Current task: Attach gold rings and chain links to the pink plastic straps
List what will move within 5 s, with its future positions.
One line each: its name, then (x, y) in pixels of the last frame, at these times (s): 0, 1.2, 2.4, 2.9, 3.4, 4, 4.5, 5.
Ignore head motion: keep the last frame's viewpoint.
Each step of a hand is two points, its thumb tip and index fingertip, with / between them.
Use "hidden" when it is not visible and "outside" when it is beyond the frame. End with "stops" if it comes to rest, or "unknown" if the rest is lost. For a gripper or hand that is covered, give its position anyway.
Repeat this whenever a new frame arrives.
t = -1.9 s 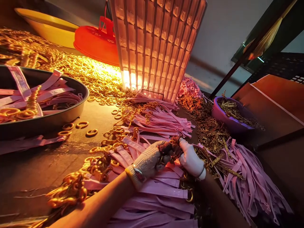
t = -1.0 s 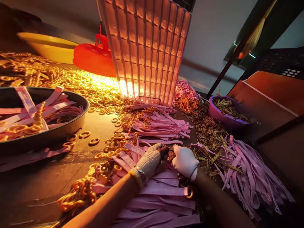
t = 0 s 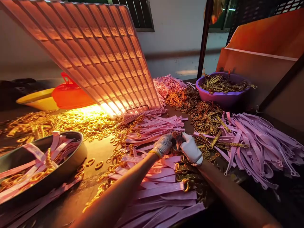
pink plastic strap: hidden (135, 152) (164, 149) hidden hidden hidden hidden hidden
gold chain link: (177, 137) (167, 149) (175, 150) hidden hidden hidden hidden hidden
gold chain link: hidden hidden hidden hidden (166, 149) (157, 143) (161, 140) (163, 140)
left hand: (175, 144)/(177, 141) (166, 157)/(163, 163) unknown
right hand: (176, 138)/(174, 138) (172, 156)/(168, 153) (176, 154)/(178, 151) (214, 120)/(211, 118) (171, 151)/(170, 151) (153, 151)/(152, 144) (155, 144)/(160, 138) (158, 143)/(159, 138)

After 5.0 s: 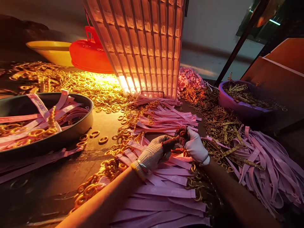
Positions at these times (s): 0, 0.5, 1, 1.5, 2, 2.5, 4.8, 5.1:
pink plastic strap: hidden hidden hidden hidden (185, 120) (172, 137) hidden hidden
gold chain link: (181, 136) (177, 142) (176, 143) (182, 142) (197, 132) (182, 144) hidden hidden
left hand: (176, 138)/(174, 144) (177, 139)/(172, 148) (177, 143)/(171, 147) (188, 120)/(190, 119) (185, 120)/(183, 124) (178, 150)/(172, 154) (169, 133)/(166, 139) (164, 141)/(166, 139)
right hand: (176, 137)/(176, 132) (177, 148)/(177, 145) (176, 151)/(178, 149) (181, 147)/(182, 149) (197, 137)/(192, 131) (189, 159)/(183, 154) (225, 127)/(223, 126) (224, 129)/(222, 128)

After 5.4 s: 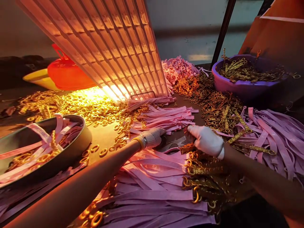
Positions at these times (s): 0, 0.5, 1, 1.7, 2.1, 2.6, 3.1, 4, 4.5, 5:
pink plastic strap: hidden hidden hidden hidden (150, 135) (148, 137) (154, 138) (150, 144) (140, 151) hidden
gold chain link: (188, 132) (178, 138) (183, 140) (185, 138) (177, 138) (175, 143) (173, 147) (174, 149) (179, 151) hidden
left hand: (166, 140)/(164, 139) (178, 140)/(176, 150) (181, 141)/(175, 146) (181, 116)/(178, 119) (173, 141)/(165, 150) (175, 153)/(171, 163) (175, 155)/(171, 163) (172, 158)/(174, 167) unknown
right hand: (193, 136)/(187, 136) (182, 147)/(176, 141) (186, 151)/(184, 149) (187, 150)/(183, 144) (183, 151)/(178, 147) (181, 154)/(177, 150) (182, 159)/(175, 154) (183, 159)/(178, 154) (183, 157)/(181, 151) (226, 144)/(224, 146)

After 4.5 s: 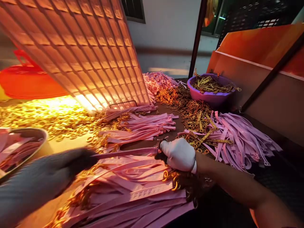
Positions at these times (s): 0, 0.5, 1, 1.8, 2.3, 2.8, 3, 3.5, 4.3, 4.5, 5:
gold chain link: hidden hidden (178, 136) (152, 148) (154, 143) (153, 134) (154, 138) (153, 143) (152, 147) (158, 141) (162, 138)
handful of gold rings: hidden hidden (150, 156) (141, 163) (139, 160) (137, 158) (136, 157) hidden hidden hidden hidden
right hand: (163, 155)/(162, 150) (200, 140)/(199, 142) (189, 143)/(178, 137) (154, 152)/(142, 144) (152, 146)/(151, 135) (149, 139)/(153, 133) (152, 140)/(149, 130) (163, 150)/(148, 138) (151, 152)/(155, 154) (157, 143)/(161, 146) (170, 149)/(165, 146)

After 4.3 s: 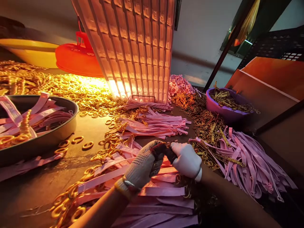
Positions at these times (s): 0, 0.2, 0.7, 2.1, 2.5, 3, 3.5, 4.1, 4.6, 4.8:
pink plastic strap: hidden hidden hidden (149, 141) (150, 142) (155, 143) hidden hidden hidden hidden
gold chain link: (169, 146) (174, 142) (177, 140) (172, 149) (169, 152) (173, 146) hidden hidden hidden hidden
gold chain link: hidden hidden hidden hidden hidden hidden hidden (178, 146) (170, 149) (175, 145)
handful of gold rings: hidden hidden hidden hidden hidden hidden hidden (160, 156) (159, 163) (153, 164)
left hand: (165, 142)/(162, 151) (165, 131)/(162, 138) (169, 130)/(168, 131) (173, 158)/(170, 166) (170, 157)/(169, 165) (145, 144)/(146, 143) (146, 148)/(151, 146) (164, 150)/(165, 140) (172, 161)/(174, 145) (165, 148)/(164, 144)
right hand: (167, 152)/(169, 154) (174, 144)/(175, 148) (182, 153)/(177, 148) (180, 157)/(173, 153) (175, 160)/(173, 155) (174, 152)/(176, 147) (212, 137)/(209, 137) (175, 155)/(171, 147) (166, 158)/(162, 146) (168, 152)/(166, 141)

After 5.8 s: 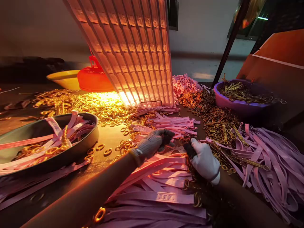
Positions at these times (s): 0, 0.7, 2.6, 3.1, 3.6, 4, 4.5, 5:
pink plastic strap: hidden hidden (153, 144) (165, 160) hidden hidden hidden hidden
gold chain link: (187, 141) (187, 146) (176, 162) hidden hidden hidden hidden hidden
gold chain link: hidden hidden hidden hidden hidden (181, 160) (184, 152) (193, 146)
left hand: (173, 139)/(174, 137) (177, 138)/(171, 144) (164, 162)/(166, 163) unknown
right hand: (185, 146)/(185, 151) (188, 154)/(184, 152) (183, 164)/(181, 162) (218, 127)/(220, 125) (221, 128)/(216, 124) (186, 161)/(179, 162) (182, 165)/(181, 165) (193, 154)/(188, 154)

